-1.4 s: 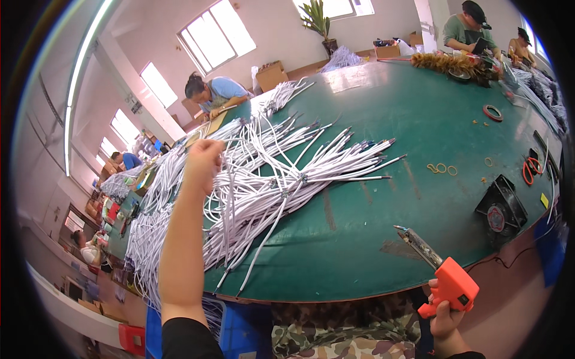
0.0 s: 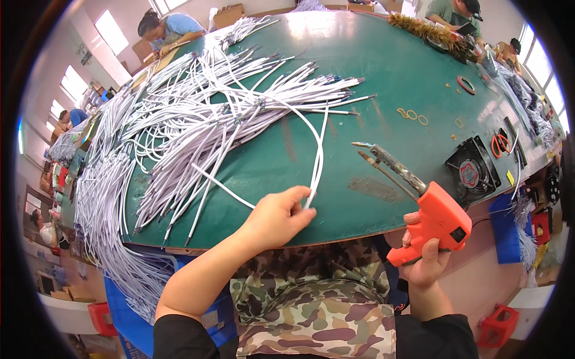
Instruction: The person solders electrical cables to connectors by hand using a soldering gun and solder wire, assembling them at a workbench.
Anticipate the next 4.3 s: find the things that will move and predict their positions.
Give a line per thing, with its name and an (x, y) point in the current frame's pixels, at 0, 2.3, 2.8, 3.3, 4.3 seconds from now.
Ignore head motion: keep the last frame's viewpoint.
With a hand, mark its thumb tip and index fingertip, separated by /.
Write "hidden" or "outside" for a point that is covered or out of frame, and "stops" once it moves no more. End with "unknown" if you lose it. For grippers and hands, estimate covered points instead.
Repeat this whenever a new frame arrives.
orange soldering gun: (436, 206) (464, 182) (450, 188) (428, 190) (403, 173)
white three-branch cable with connector: (305, 207) (327, 203) (332, 223) (334, 225) (322, 210)
left hand: (308, 212)/(307, 193) (325, 211)/(337, 197) (325, 236)/(340, 205) (330, 238)/(339, 206) (309, 186)/(346, 205)
right hand: (436, 244)/(430, 210) (478, 217)/(451, 173) (464, 226)/(433, 182) (442, 223)/(415, 188) (424, 210)/(388, 169)

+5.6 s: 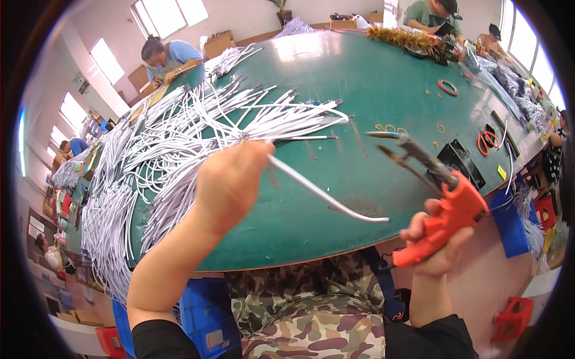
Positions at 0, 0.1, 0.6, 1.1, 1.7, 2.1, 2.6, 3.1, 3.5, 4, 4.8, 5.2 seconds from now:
orange soldering gun: (456, 197) (490, 203) (475, 208) (391, 196) (412, 182) (361, 210) (349, 202) (347, 207) (349, 208) (347, 209) (379, 270) (372, 281)
white three-branch cable with connector: (264, 155) (220, 87) (268, 185) (275, 208) (317, 235) (322, 238) (319, 236) (318, 237) (319, 237) (319, 237) (315, 240) (315, 238)
left hand: (259, 157)/(269, 146) (218, 97)/(221, 89) (269, 177)/(269, 177) (272, 195)/(276, 197) (298, 256)/(298, 241) (307, 241)/(314, 234) (310, 239)/(314, 234) (300, 250)/(314, 240) (295, 248)/(310, 241) (300, 249)/(311, 241) stops
right hand: (474, 234)/(438, 192) (499, 247)/(478, 194) (486, 250)/(453, 205) (410, 226)/(377, 189) (418, 202)/(410, 179) (372, 239)/(358, 213) (361, 230)/(343, 209) (359, 234)/(343, 212) (360, 235)/(347, 214) (355, 237)/(342, 220) (381, 300)/(377, 270) (370, 310)/(376, 279)

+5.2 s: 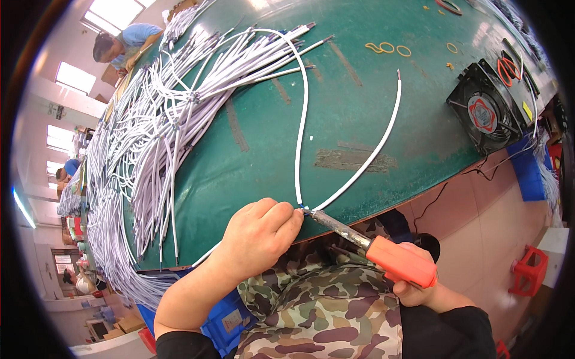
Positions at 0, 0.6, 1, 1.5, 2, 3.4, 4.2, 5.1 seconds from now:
orange soldering gun: (385, 254) (379, 259) (384, 257) (384, 258) (436, 237) (356, 147) (302, 170) (307, 170)
white three-branch cable with connector: (303, 209) (304, 210) (304, 210) (303, 211) (294, 191) (299, 182) (282, 204) (282, 206)
left hand: (287, 230)/(297, 213) (287, 230)/(297, 214) (286, 229)/(297, 213) (286, 230)/(296, 215) (291, 203)/(298, 191) (298, 175)/(305, 173) (279, 207)/(275, 198) (280, 216)/(280, 210)
right hand: (384, 292)/(391, 251) (376, 295)/(397, 253) (380, 296)/(400, 254) (382, 297)/(399, 255) (434, 274)/(419, 250) (380, 200)/(344, 146) (326, 216)/(302, 176) (326, 213)/(304, 176)

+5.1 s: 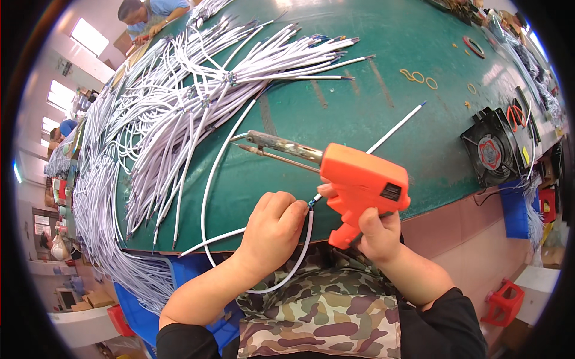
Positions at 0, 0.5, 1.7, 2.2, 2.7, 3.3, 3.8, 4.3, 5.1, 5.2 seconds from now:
orange soldering gun: (349, 173) (403, 237) (396, 240) (404, 235) (409, 236) (505, 231) (508, 238) (488, 230) (404, 199) (395, 202)
white three-branch cable with connector: (311, 204) (311, 204) (311, 208) (311, 208) (312, 208) (281, 225) hidden hidden (107, 175) hidden
left hand: (300, 213)/(303, 207) (300, 214)/(301, 206) (293, 221)/(302, 208) (294, 221)/(303, 209) (298, 220)/(303, 209) (264, 235)/(267, 228) unknown
right hand: (365, 214)/(340, 179) (405, 274)/(390, 246) (401, 279)/(401, 238) (407, 273)/(396, 251) (417, 270)/(400, 245) (504, 279)/(485, 230) (506, 276)/(496, 230) (491, 272)/(478, 222) (411, 259)/(408, 196) (406, 253)/(400, 198)

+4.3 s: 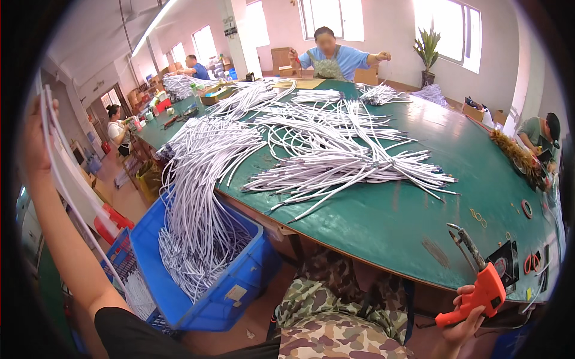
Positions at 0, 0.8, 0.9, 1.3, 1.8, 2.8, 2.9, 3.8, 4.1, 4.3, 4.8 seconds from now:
orange soldering gun: (486, 282) (454, 248) (450, 250) (450, 247) (476, 273) (495, 290) (492, 287) (512, 286) (484, 275) (481, 274) (496, 282)
white three-branch cable with connector: (45, 108) (245, 140) hidden hidden hidden hidden hidden hidden hidden hidden hidden
white three-branch cable with connector: hidden hidden hidden (364, 161) (342, 150) (405, 248) (404, 248) (419, 229) (404, 255) (404, 254) (405, 210)
left hand: (45, 101)/(50, 92) (240, 152)/(244, 144) (237, 150)/(241, 143) (356, 172)/(355, 159) (340, 140)/(341, 141) (399, 256)/(409, 241) (397, 257)/(408, 242) (416, 235)/(422, 230) (397, 264)/(413, 252) (398, 263)/(412, 250) (411, 205)/(412, 212)
right hand: (485, 306)/(482, 281) (453, 267)/(455, 252) (450, 267)/(451, 253) (450, 268)/(448, 251) (477, 292)/(471, 275) (489, 315)/(487, 292) (488, 311)/(484, 289) (506, 317)/(496, 286) (484, 301)/(474, 279) (481, 298)/(472, 278) (494, 307)/(484, 286)

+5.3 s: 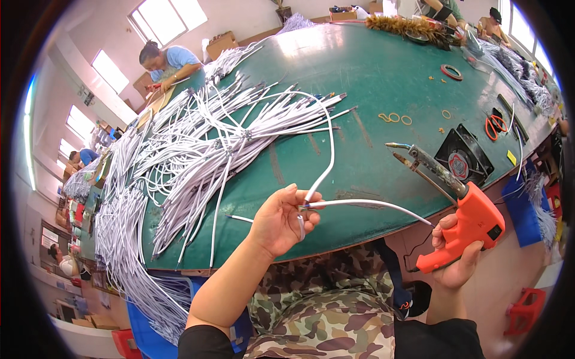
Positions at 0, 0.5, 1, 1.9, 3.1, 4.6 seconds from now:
orange soldering gun: (473, 206) (466, 209) (509, 205) (469, 206) (441, 207) (378, 172)
white three-branch cable with connector: (305, 206) (310, 204) (224, 76) (305, 239) (302, 229) (312, 209)
left hand: (290, 185)/(314, 194) (302, 200)/(324, 195) (239, 77)/(232, 83) (303, 248)/(315, 221) (298, 229)/(304, 209) (310, 216)/(293, 213)
right hand: (485, 247)/(454, 214) (478, 248)/(453, 212) (515, 251)/(490, 205) (483, 249)/(453, 214) (454, 245)/(430, 214) (385, 189)/(399, 136)

